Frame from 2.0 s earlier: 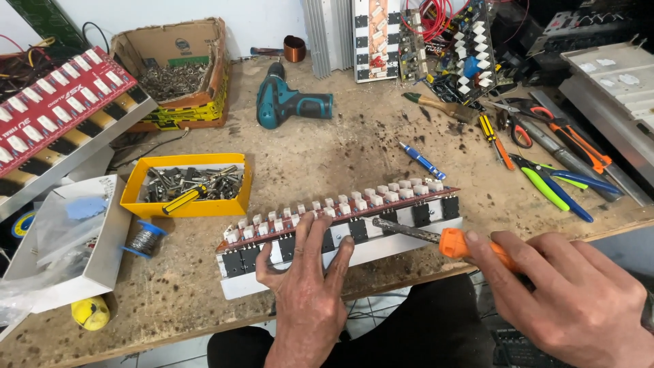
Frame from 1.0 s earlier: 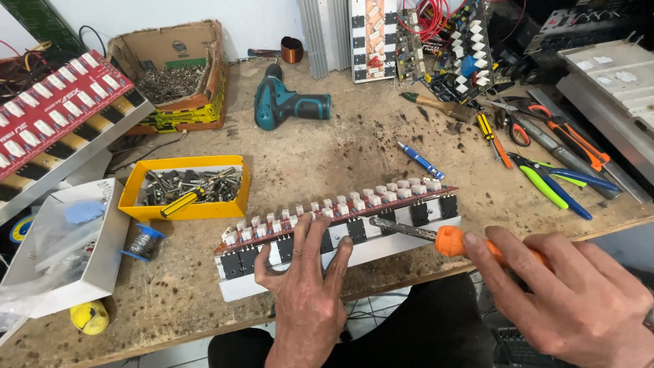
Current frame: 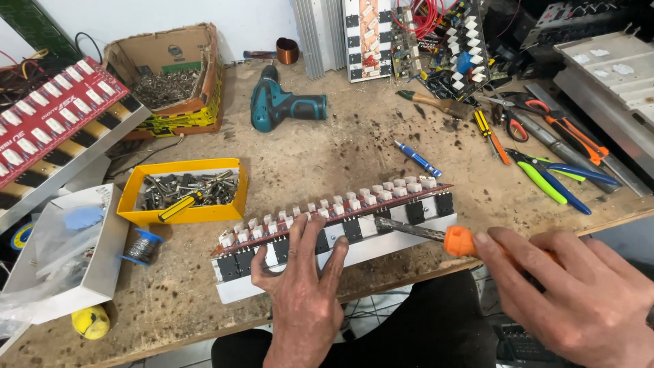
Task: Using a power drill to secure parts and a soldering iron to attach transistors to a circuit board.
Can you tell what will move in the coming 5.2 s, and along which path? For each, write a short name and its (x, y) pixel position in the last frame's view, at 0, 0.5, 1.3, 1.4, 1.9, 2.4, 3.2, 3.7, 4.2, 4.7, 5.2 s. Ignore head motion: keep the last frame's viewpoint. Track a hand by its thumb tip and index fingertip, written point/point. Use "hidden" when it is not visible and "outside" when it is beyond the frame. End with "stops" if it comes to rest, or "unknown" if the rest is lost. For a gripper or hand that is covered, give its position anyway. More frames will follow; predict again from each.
orange-handled soldering iron: (458, 241) (446, 241) (475, 235) (494, 226) (482, 189) (473, 200) (479, 218) (481, 248) (486, 261) stops
red circuit board on aluminium heatsink: (335, 234) (336, 234) (337, 233) (338, 233) (341, 229) (334, 235) (340, 244) (341, 255) (345, 262) stops
left hand: (310, 280)/(344, 235) (310, 282)/(347, 238) (313, 281)/(348, 238) (312, 283)/(349, 238) (313, 278)/(340, 235) (301, 293)/(366, 237) (328, 286)/(298, 243) (337, 305)/(283, 284) (331, 315)/(287, 304) outside/(274, 356) (332, 295)/(339, 285)
right hand: (497, 266)/(483, 237) (489, 254)/(466, 238) (504, 249)/(502, 231) (505, 236)/(515, 220) (476, 209)/(470, 214) (452, 218)/(458, 242) (452, 233)/(446, 236) (452, 260)/(442, 254) (452, 272)/(447, 264) (453, 268)/(449, 268) (452, 270)/(448, 269)

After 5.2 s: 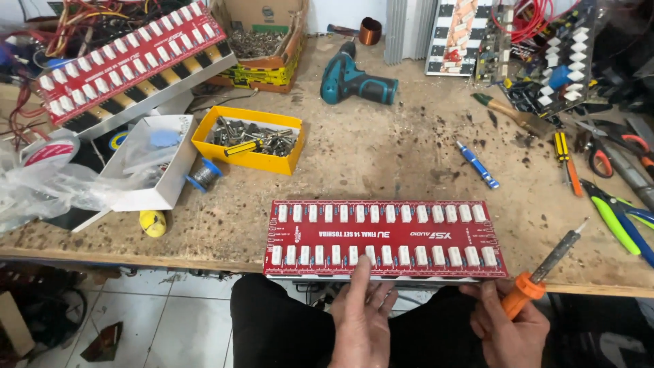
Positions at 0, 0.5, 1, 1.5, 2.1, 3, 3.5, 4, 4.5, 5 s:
orange-handled soldering iron: (530, 285) (531, 288) (533, 325) (534, 356) (556, 367) (552, 362) (543, 358) (539, 358) (535, 360) (609, 285)
red circuit board on aluminium heatsink: (383, 238) (387, 242) (374, 275) (364, 276) (359, 251) (394, 216) (395, 212) (387, 209) (397, 208) (385, 213)
left hand: (362, 262)/(368, 260) (359, 253)/(354, 250) (357, 272)/(346, 264) (349, 284)/(336, 273) (346, 227)/(349, 225) (393, 200)/(395, 192) (399, 198)/(400, 196) (391, 196)/(393, 178) (367, 198)/(343, 143) (347, 301)/(273, 244)
right hand: (486, 281)/(482, 281) (455, 285)/(445, 283) unknown

